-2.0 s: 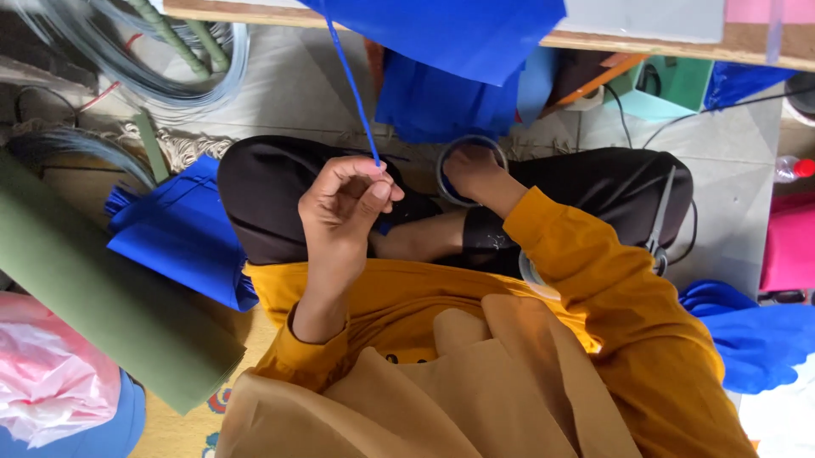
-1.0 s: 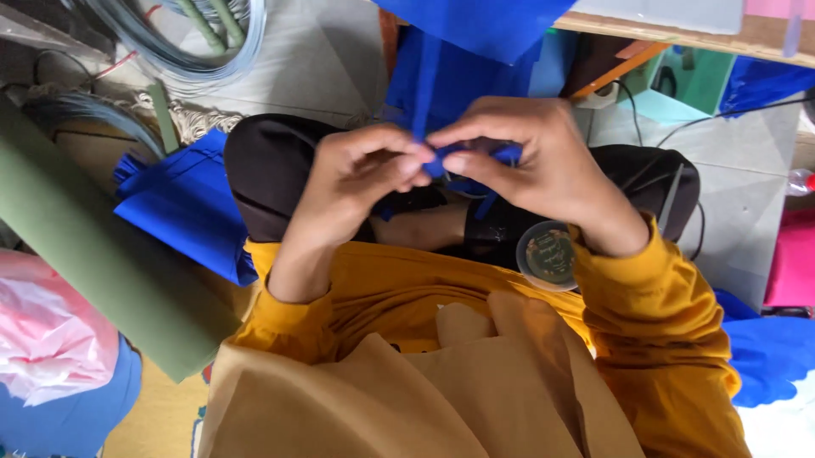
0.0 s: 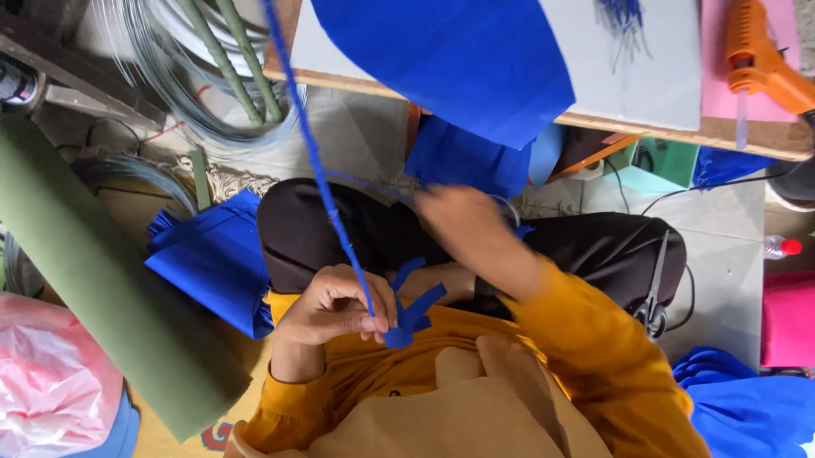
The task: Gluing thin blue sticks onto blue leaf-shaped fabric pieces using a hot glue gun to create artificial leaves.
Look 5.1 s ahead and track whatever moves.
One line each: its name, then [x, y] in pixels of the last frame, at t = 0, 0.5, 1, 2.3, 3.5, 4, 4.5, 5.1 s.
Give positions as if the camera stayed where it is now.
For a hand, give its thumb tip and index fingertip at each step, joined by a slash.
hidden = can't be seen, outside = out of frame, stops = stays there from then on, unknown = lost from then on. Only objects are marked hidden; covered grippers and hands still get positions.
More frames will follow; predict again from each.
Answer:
long blue-wrapped wire stick: [312, 150] [451, 121] [617, 89] [554, 102] [587, 78] [502, 30] outside [562, 8]
narrow blue fabric strip: [410, 312] [468, 269] [566, 231] [519, 235] [562, 214] [564, 214] [546, 197] [569, 168]
thin blue wire stick: [376, 187] outside [532, 11] stops
orange hot glue gun: [760, 61] [760, 61] [760, 61] [760, 61] [760, 61] [760, 61] [750, 55] [807, 215]
left hand: [380, 324]/[383, 330] [448, 262]/[451, 265] [551, 184]/[556, 180] [517, 217]/[526, 205] [569, 190]/[575, 167] [573, 137]/[577, 129] [552, 117]/[559, 108] [593, 95]/[603, 84]
right hand: [440, 211]/[426, 213] [540, 58]/[536, 38] [586, 175]/[572, 186] [552, 214]/[556, 195] [592, 168]/[590, 153] [579, 208]/[579, 198] [748, 113]/[787, 57] [740, 225]/[774, 174]

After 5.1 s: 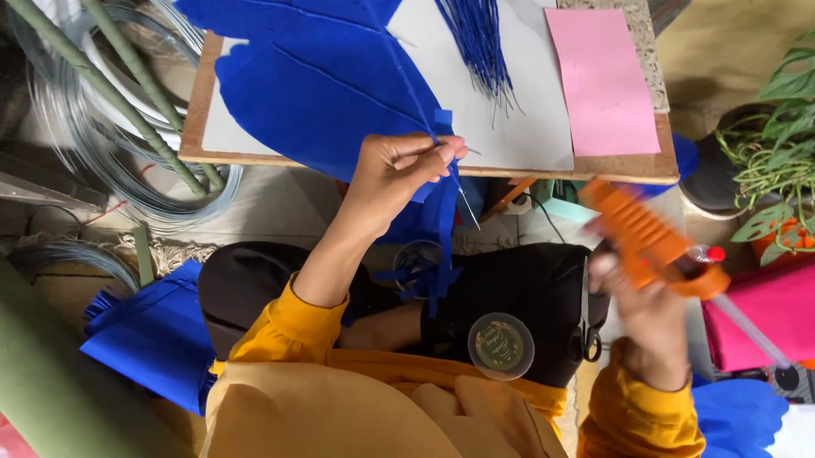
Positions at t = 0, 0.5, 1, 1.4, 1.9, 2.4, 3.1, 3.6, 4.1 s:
long blue-wrapped wire stick: [410, 89] [439, 92] [445, 95] [446, 97] [448, 96] [445, 96] stops
narrow blue fabric strip: [447, 216] [440, 233] [440, 240] stops
orange hot glue gun: [643, 237] [561, 259] [564, 265] stops
left hand: [450, 155]/[463, 143] [468, 174]/[480, 152] [471, 176]/[483, 155] [472, 176]/[484, 157] [470, 178]/[484, 157] [467, 177]/[484, 156] [465, 178]/[482, 158] stops
right hand: [599, 250]/[619, 203] [523, 273]/[535, 290] [532, 280]/[542, 282] [534, 279]/[549, 281] [530, 280]/[551, 280] [528, 286]/[551, 283] [526, 286]/[553, 287] [533, 285]/[552, 280] [521, 287]/[544, 279]

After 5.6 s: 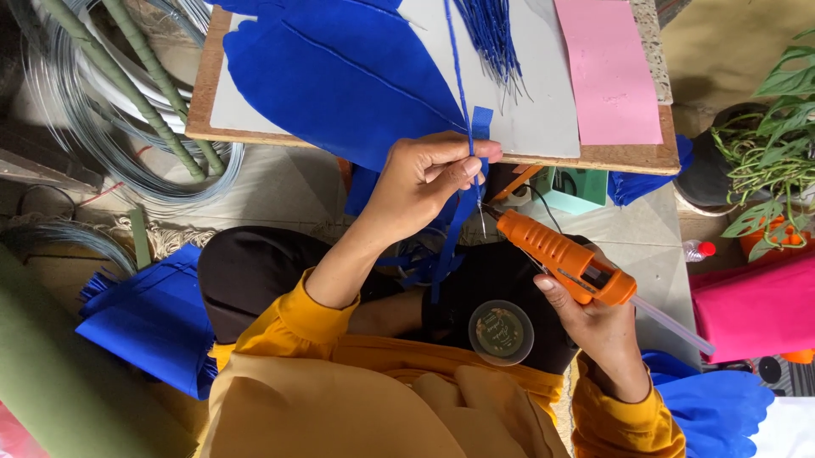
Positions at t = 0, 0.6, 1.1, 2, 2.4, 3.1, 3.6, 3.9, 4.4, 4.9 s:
long blue-wrapped wire stick: [460, 79] [450, 71] [448, 66] [425, 111] [452, 122] [459, 122] [457, 116] [467, 114] [483, 120] [470, 120]
narrow blue fabric strip: [456, 226] [464, 220] [468, 215] [495, 246] [491, 262] [503, 294] [495, 231] [489, 219] [499, 233] [499, 295]
orange hot glue gun: [565, 258] [598, 233] [631, 78] [611, 108] stops
left hand: [476, 163]/[497, 144] [477, 145]/[489, 129] [474, 157]/[492, 141] [452, 182]/[469, 181] [463, 194]/[480, 190] [464, 203]/[478, 202] [465, 191]/[475, 184] [472, 183]/[477, 178] [471, 195]/[482, 189] [465, 206]/[477, 195]
right hand: [540, 275]/[555, 271] [585, 259]/[561, 229] [641, 119]/[652, 67] [537, 188]/[528, 191] [473, 231]/[483, 201] [472, 241]/[482, 196] [464, 241]/[484, 184] [467, 229]/[494, 187] [474, 233]/[495, 180] [471, 227]/[477, 186]

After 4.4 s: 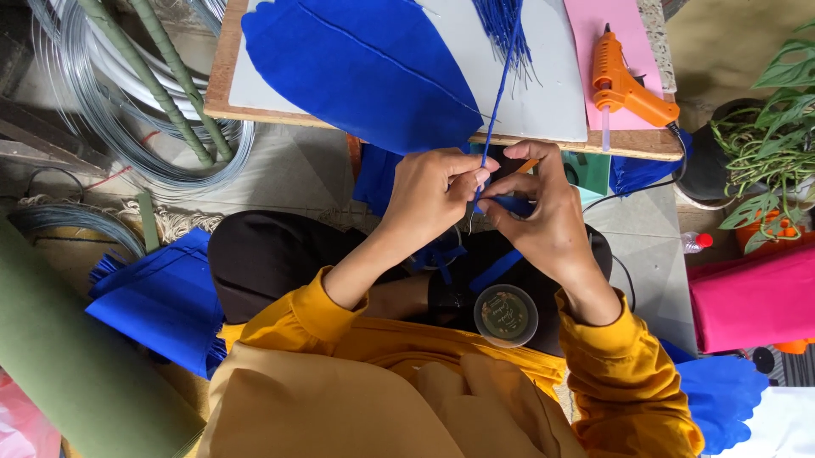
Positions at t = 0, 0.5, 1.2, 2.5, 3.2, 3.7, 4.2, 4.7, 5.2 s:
long blue-wrapped wire stick: [499, 95] [487, 94] [488, 96] [468, 100] [463, 100] [465, 101] [437, 99] [469, 101] [461, 108]
narrow blue fabric strip: [512, 206] [511, 266] [511, 274] [507, 274] [444, 227] [478, 251] [488, 256] [491, 217] [482, 257]
left hand: [485, 169]/[496, 164] [479, 180]/[491, 169] [478, 186]/[492, 174] [470, 185]/[481, 174] [467, 192]/[478, 181] [472, 195]/[480, 183] [469, 187]/[467, 183] [476, 189]/[473, 193] [458, 189]/[461, 199]
right hand: [486, 207]/[509, 154] [485, 201]/[491, 161] [470, 216]/[466, 206] [474, 213]/[469, 191] [511, 180]/[499, 207] [469, 221]/[461, 216] [470, 210]/[471, 206] stops

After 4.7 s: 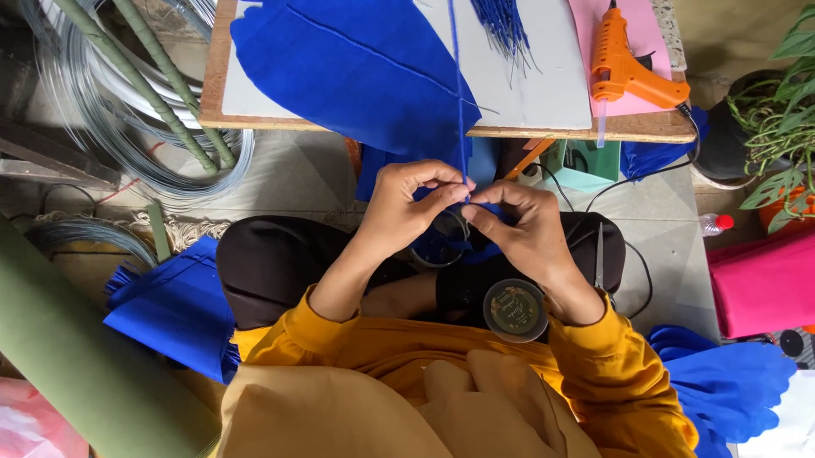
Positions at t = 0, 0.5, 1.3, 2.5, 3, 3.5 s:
long blue-wrapped wire stick: [460, 95] [453, 103] [449, 103] [472, 107] [456, 111] [459, 107]
narrow blue fabric strip: [490, 214] [484, 254] [480, 250] [471, 266] [470, 264] [481, 212]
left hand: [472, 186]/[469, 191] [455, 187]/[458, 197] [461, 190]/[460, 185] [457, 196]/[462, 192] [454, 197]/[456, 199] [457, 188]/[455, 184]

